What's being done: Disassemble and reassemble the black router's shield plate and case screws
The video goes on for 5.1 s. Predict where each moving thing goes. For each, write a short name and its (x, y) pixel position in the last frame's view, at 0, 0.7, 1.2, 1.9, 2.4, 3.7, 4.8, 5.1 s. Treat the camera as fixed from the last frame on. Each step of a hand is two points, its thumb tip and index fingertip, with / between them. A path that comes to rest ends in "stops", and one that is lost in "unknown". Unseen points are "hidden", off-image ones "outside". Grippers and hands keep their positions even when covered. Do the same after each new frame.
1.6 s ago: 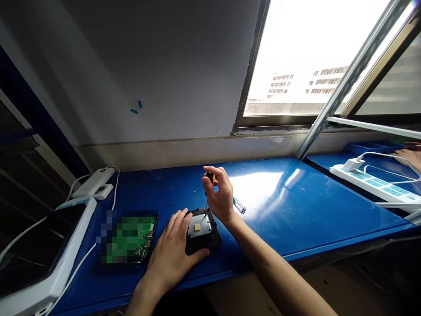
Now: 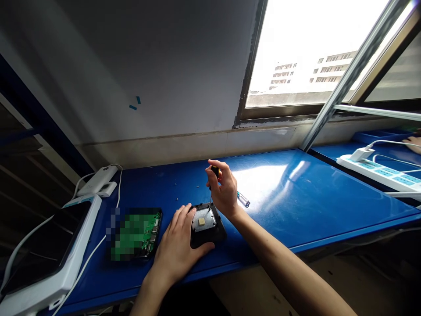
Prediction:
right hand: (209, 171)/(208, 163) (215, 171)/(206, 162) (217, 168)/(213, 160) (211, 167)/(212, 161) (215, 165)/(216, 160) stops

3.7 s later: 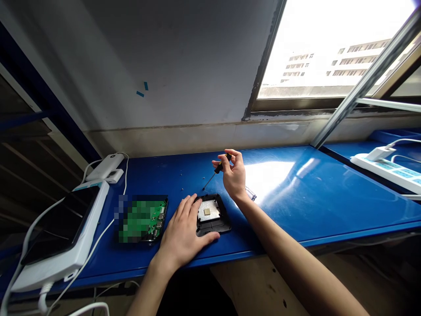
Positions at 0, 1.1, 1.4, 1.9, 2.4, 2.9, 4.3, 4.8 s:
black and yellow screwdriver: (217, 170) (218, 171) (217, 170) (221, 179) (218, 182) (217, 185) stops
right hand: (223, 154)/(226, 152) (223, 154)/(227, 153) (224, 154)/(227, 151) (220, 161)/(219, 154) (215, 166)/(215, 160) (224, 166)/(216, 164) (210, 169)/(209, 169) (214, 168)/(208, 166)

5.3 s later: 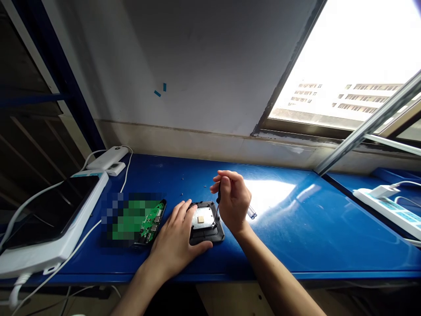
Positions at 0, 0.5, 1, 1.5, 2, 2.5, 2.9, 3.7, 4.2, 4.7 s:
right hand: (225, 179)/(218, 177) (232, 179)/(219, 176) (229, 180)/(219, 180) (216, 180)/(216, 180) (220, 178)/(218, 177) (221, 177)/(218, 176) (217, 179)/(217, 178) (219, 180)/(222, 181) (216, 180)/(220, 179) (225, 179)/(221, 174)

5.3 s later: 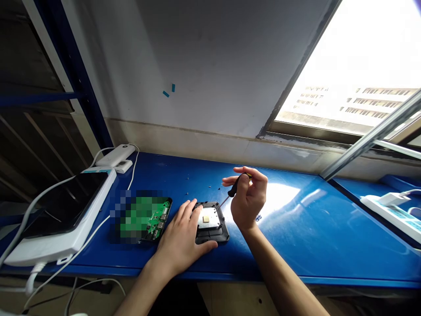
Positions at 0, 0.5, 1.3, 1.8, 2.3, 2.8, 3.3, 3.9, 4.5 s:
black and yellow screwdriver: (232, 192) (233, 182) (236, 180) (241, 179) (231, 189) (219, 193) (217, 194) (211, 194) (207, 195)
left hand: (213, 241)/(201, 207) (212, 241)/(202, 208) (231, 228)/(215, 201) (235, 210)/(220, 194) (204, 236)/(192, 206) (203, 238)/(195, 210) (203, 239)/(197, 216) (205, 241)/(196, 218) (206, 241)/(196, 217)
right hand: (244, 176)/(243, 171) (245, 168)/(245, 167) (244, 168)/(244, 167) (250, 169)/(250, 167) (243, 172)/(240, 168) (224, 181)/(225, 175) (225, 182)/(226, 175) (218, 185)/(217, 174) (214, 186)/(211, 177)

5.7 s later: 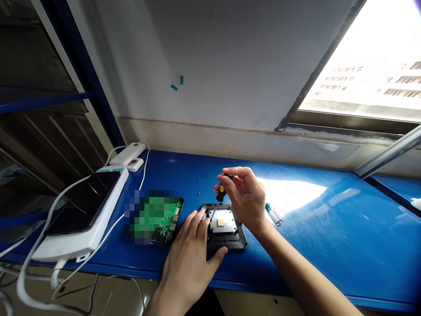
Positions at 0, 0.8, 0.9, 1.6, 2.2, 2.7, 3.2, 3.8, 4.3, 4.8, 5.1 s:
black and yellow screwdriver: (220, 197) (214, 200) (216, 200) (214, 201) (213, 200) (212, 201) (213, 201) (210, 204) (213, 200) stops
right hand: (222, 178)/(224, 174) (215, 183)/(209, 182) (219, 180)/(210, 181) (219, 182)/(205, 180) (216, 183)/(203, 177) (215, 187)/(208, 181) (213, 187)/(208, 181) (215, 192)/(204, 189) (212, 184)/(209, 179) (211, 188)/(207, 180) (219, 185)/(209, 176)

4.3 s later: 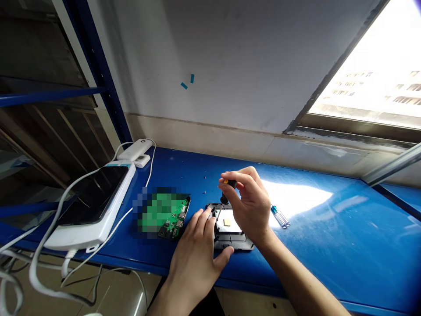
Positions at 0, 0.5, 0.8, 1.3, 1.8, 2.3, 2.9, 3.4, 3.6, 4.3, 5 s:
right hand: (223, 183)/(221, 178) (222, 187)/(219, 178) (231, 184)/(221, 174) (230, 181)/(221, 176) (224, 188)/(220, 177) (220, 192)/(220, 182) (223, 190)/(220, 182) (225, 192)/(222, 185) (237, 187)/(225, 179) (232, 190)/(226, 180) (245, 184)/(231, 173)

